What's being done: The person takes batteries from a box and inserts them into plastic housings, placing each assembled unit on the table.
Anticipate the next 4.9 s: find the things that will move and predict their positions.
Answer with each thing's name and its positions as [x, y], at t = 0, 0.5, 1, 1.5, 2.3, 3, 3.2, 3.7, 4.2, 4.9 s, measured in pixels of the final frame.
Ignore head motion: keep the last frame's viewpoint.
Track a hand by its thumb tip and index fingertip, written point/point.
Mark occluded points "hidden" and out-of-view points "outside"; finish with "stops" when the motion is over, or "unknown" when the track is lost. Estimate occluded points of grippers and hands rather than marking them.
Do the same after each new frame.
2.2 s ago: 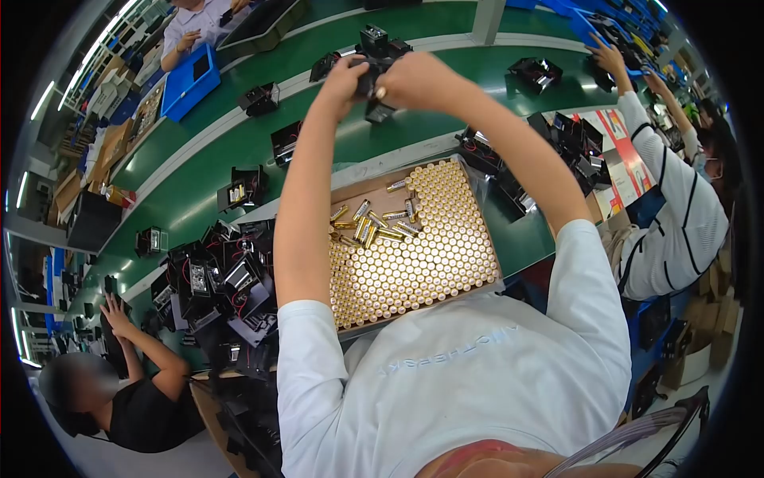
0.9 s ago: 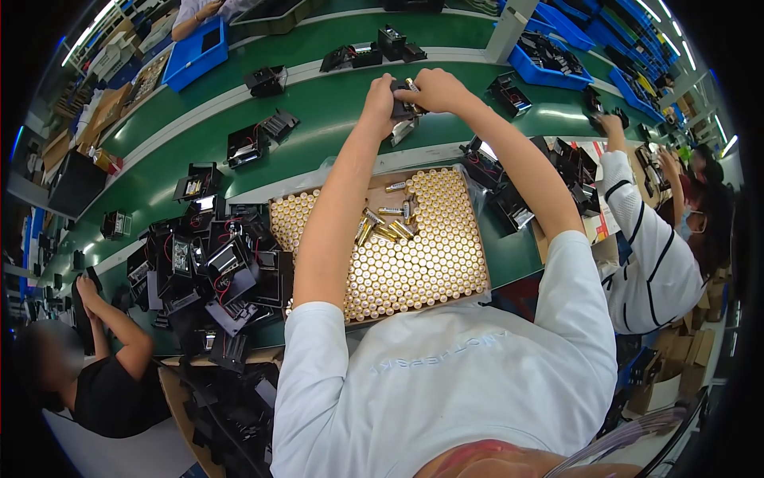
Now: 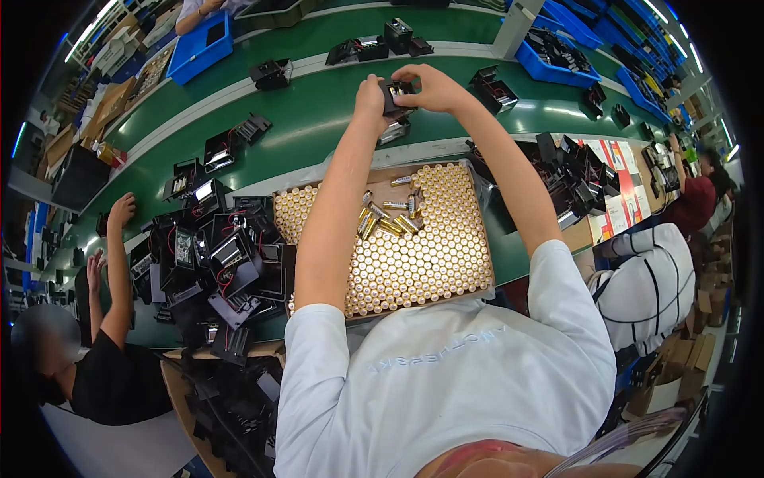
black plastic housing: [394, 110] [379, 105] [375, 107] [361, 109] [287, 128] stops
black plastic housing: [493, 90] [493, 90] [493, 90] [493, 90] [493, 90] [493, 90] [382, 101] [400, 97] [408, 109] [387, 108]
handful of gold batteries: [396, 91] [381, 91] [377, 82] [376, 93] [265, 128] stops
handful of gold batteries: hidden hidden hidden hidden [346, 219] [439, 113] [433, 111] [421, 104] [396, 91] [391, 90]
left hand: [373, 75]/[386, 79] [357, 83]/[368, 82] [344, 75]/[370, 78] [345, 83]/[347, 82] [368, 85]/[367, 70] [384, 97]/[377, 86] [374, 96]/[368, 90] [381, 105]/[374, 93] [384, 95]/[385, 81] [379, 85]/[368, 78]
right hand: [398, 103]/[395, 78] [385, 100]/[384, 73] [365, 93]/[372, 83] [365, 106]/[374, 105] [368, 218]/[355, 212] [438, 104]/[430, 112] [431, 101]/[424, 108] [418, 97]/[414, 105] [399, 89]/[395, 84] [388, 99]/[405, 106]

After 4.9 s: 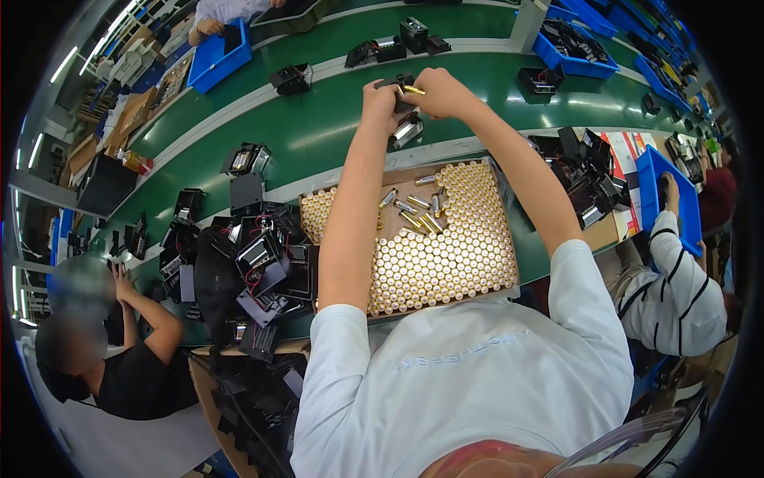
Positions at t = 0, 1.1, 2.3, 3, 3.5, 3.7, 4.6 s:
black plastic housing: [403, 110] [362, 117] [190, 186] stops
black plastic housing: [247, 191] [247, 191] [258, 187] [246, 168] [347, 119] [406, 100] [431, 113]
handful of gold batteries: [411, 90] [365, 97] [197, 179] stops
handful of gold batteries: hidden hidden hidden hidden hidden [404, 204] [426, 111]
left hand: [398, 85]/[386, 80] [369, 91]/[355, 92] [255, 175]/[235, 185] [263, 141]/[240, 141] [368, 92]/[340, 73] [411, 117]/[384, 103] [396, 88]/[409, 89]
right hand: [407, 100]/[424, 105] [375, 82]/[391, 95] [380, 176]/[389, 167] [387, 257]/[396, 240] [383, 249]/[394, 233] [393, 205]/[409, 198] [396, 93]/[423, 100]

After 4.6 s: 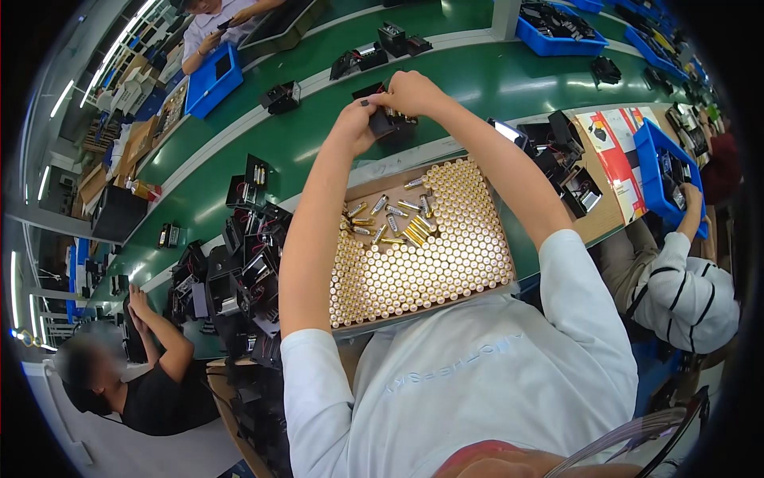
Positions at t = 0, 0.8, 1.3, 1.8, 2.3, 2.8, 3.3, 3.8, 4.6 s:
black plastic housing: [389, 122] [406, 121] [394, 122] [372, 133] [363, 134] [230, 214] stops
black plastic housing: [368, 93] [368, 93] [368, 93] [368, 93] [368, 93] [285, 128] [323, 92] [381, 83] [382, 108]
handful of gold batteries: [400, 116] [385, 116] [371, 113] [362, 129] [365, 131] [233, 215] stops
handful of gold batteries: hidden hidden hidden hidden hidden [362, 209] [368, 84] [388, 79] [392, 91]
left hand: [372, 96]/[386, 96] [407, 91]/[406, 93] [398, 96]/[397, 91] [393, 102]/[376, 94] [384, 115]/[364, 98] [292, 119]/[282, 119] [321, 90]/[315, 84] [371, 67]/[376, 69] [385, 88]/[392, 82]
right hand: [371, 102]/[401, 105] [412, 112]/[432, 109] [403, 102]/[424, 100] [378, 87]/[395, 88] [380, 106]/[403, 111] [383, 212]/[382, 206] [359, 78]/[369, 81] [380, 74]/[393, 77] [382, 61]/[392, 63]

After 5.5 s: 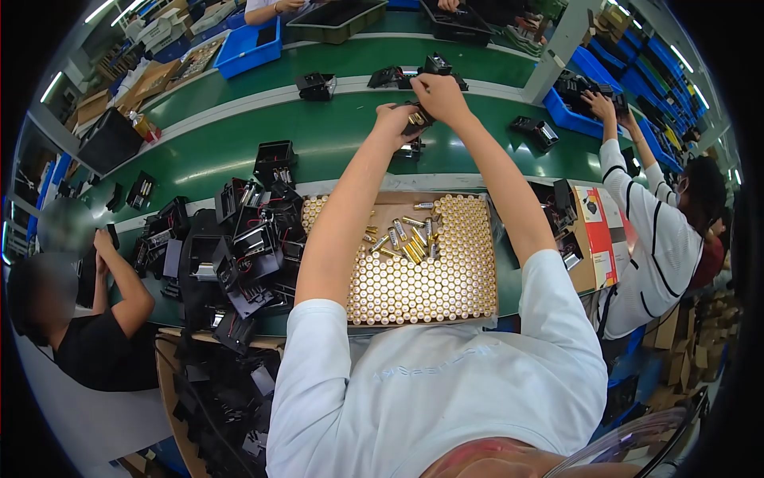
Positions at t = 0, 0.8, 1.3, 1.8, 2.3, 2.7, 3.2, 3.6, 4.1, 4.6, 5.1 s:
black plastic housing: [412, 129] [384, 144] [267, 146] stops
black plastic housing: hidden hidden [221, 208] [226, 203] [211, 162] [279, 101] [403, 114] [392, 111] [373, 122] [359, 124] [346, 129]
handful of gold batteries: [417, 117] [393, 125] hidden hidden hidden hidden hidden hidden hidden hidden hidden
handful of gold batteries: hidden hidden hidden [405, 241] [396, 241] [403, 174] [390, 97] [395, 106] [370, 116] [353, 121] hidden
left hand: [414, 109]/[407, 106] [388, 124]/[379, 107] [224, 195]/[200, 203] [236, 192]/[226, 202] [203, 151]/[199, 152] [261, 80]/[255, 73] [384, 80]/[386, 82] [378, 95]/[364, 89] [373, 114]/[358, 100] [348, 123]/[336, 101] [365, 116]/[348, 102]
right hand: [412, 82]/[416, 86] [396, 118]/[401, 121] [399, 223]/[405, 215] [416, 251]/[424, 242] [417, 252]/[420, 254] [398, 175]/[411, 181] [381, 90]/[397, 102] [388, 108]/[387, 102] [364, 97]/[379, 94] [360, 115]/[372, 132] [424, 219]/[432, 210]

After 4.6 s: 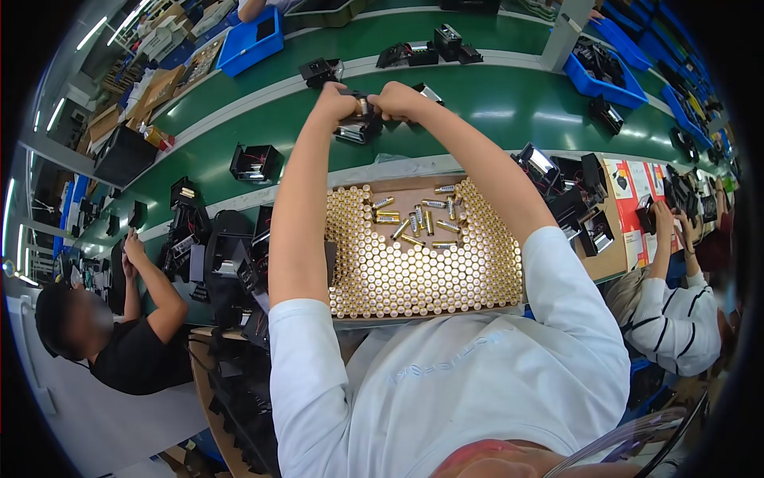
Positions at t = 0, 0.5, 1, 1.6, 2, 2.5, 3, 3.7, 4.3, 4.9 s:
black plastic housing: [357, 117] [354, 118] [207, 180] stops
black plastic housing: [426, 98] [426, 98] [388, 110] [372, 108] [378, 98] [403, 94] [407, 114] [382, 123] [387, 123] [391, 120]
handful of gold batteries: hidden [424, 215] [418, 220] [405, 215] [402, 177] [424, 87] [410, 98] [411, 89] [403, 98] [400, 95]
left hand: [357, 109]/[343, 87] [376, 98]/[358, 85] [366, 93]/[352, 80] [357, 97]/[340, 96] [353, 80]/[338, 78] [374, 73]/[374, 74] [393, 76]/[406, 82] [396, 86]/[380, 79] [396, 89]/[390, 82] [410, 105]/[384, 82]
right hand: [368, 100]/[383, 116] [444, 207]/[452, 196] [435, 214]/[427, 207] [418, 222]/[419, 215] [403, 187]/[406, 182] [421, 95]/[426, 93] [416, 89]/[415, 84] [409, 95]/[413, 93] [404, 104]/[428, 102] [397, 77]/[405, 72]

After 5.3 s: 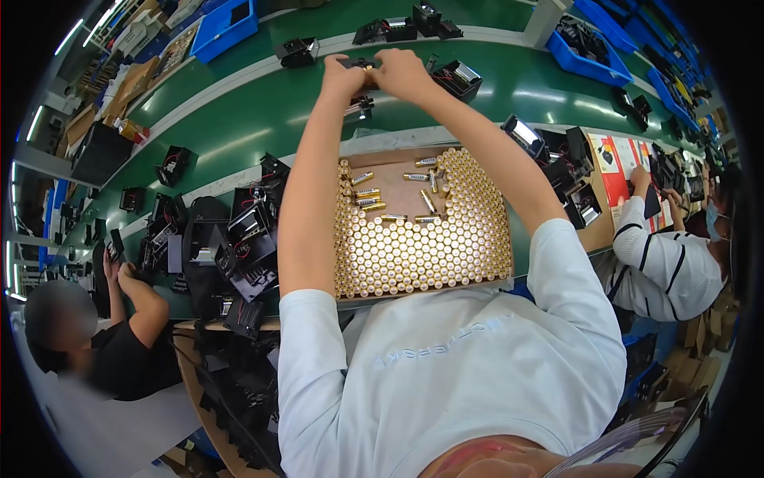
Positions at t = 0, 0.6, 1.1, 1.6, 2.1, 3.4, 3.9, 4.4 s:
black plastic housing: [361, 88] [328, 79] stops
black plastic housing: [457, 79] [457, 79] [457, 79] [423, 86] [428, 86] [396, 87] stops
handful of gold batteries: [368, 72] [315, 90] stops
handful of gold batteries: [368, 198] [360, 191] [362, 188] [405, 83] [418, 79] [405, 70] [404, 74] [399, 73]
left hand: [367, 72]/[345, 58] [363, 69]/[358, 50] [374, 79]/[398, 61] [403, 75]/[396, 58] [392, 56]/[410, 65] [391, 61]/[386, 64] [396, 69]/[379, 61] [409, 84]/[381, 61]
right hand: [371, 71]/[382, 67] [369, 195]/[370, 179] [377, 195]/[367, 177] [420, 84]/[408, 77] [429, 77]/[421, 73] [400, 75]/[413, 85] [400, 85]/[416, 90] [391, 59]/[407, 57]

